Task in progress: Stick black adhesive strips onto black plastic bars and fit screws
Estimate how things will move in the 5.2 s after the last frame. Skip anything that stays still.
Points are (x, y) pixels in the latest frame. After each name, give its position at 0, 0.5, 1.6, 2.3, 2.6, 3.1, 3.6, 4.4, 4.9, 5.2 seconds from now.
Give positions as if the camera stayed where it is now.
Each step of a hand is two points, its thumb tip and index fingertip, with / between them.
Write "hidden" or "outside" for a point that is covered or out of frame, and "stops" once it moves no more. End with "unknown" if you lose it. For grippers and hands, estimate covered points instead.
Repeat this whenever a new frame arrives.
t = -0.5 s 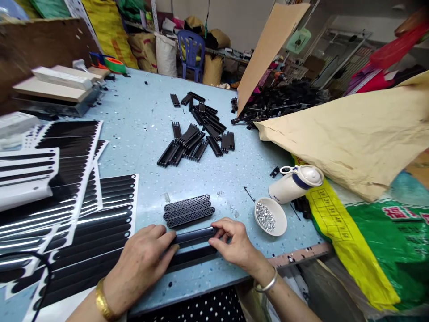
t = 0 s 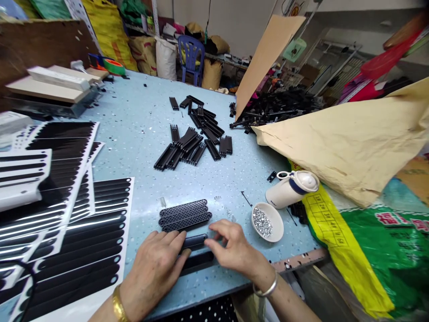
black plastic bar: (186, 243) (173, 242) (176, 245) (175, 245) (175, 246) (175, 247) (175, 248) (172, 250) (165, 256) (164, 257)
glossy black adhesive strip: (189, 241) (182, 239) (182, 240) hidden hidden hidden hidden (176, 246) (171, 248) (166, 250)
thin black pick tool: (246, 199) (239, 190) (211, 234) (207, 233) (206, 234) (206, 236) (220, 226) hidden hidden hidden
left hand: (187, 247)/(189, 236) (178, 251)/(186, 238) (189, 242)/(196, 238) (192, 243)/(200, 236) (192, 244)/(201, 235) (196, 243)/(201, 240) (196, 243)/(202, 240) (165, 258)/(175, 254) (153, 258)/(165, 254) (153, 257)/(165, 256)
right hand: (211, 237)/(208, 227) (236, 190)/(237, 186) (218, 232)/(214, 240) (212, 231)/(209, 241) (213, 233)/(211, 244) (209, 235)/(211, 243) (230, 228)/(222, 227) (204, 237)/(206, 243) (202, 239)/(205, 244) (185, 246)/(189, 251)

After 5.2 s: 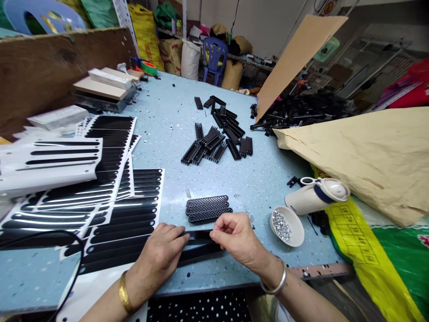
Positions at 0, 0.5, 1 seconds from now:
right hand: (213, 233)/(216, 238) (223, 229)/(227, 233) (223, 229)/(226, 238)

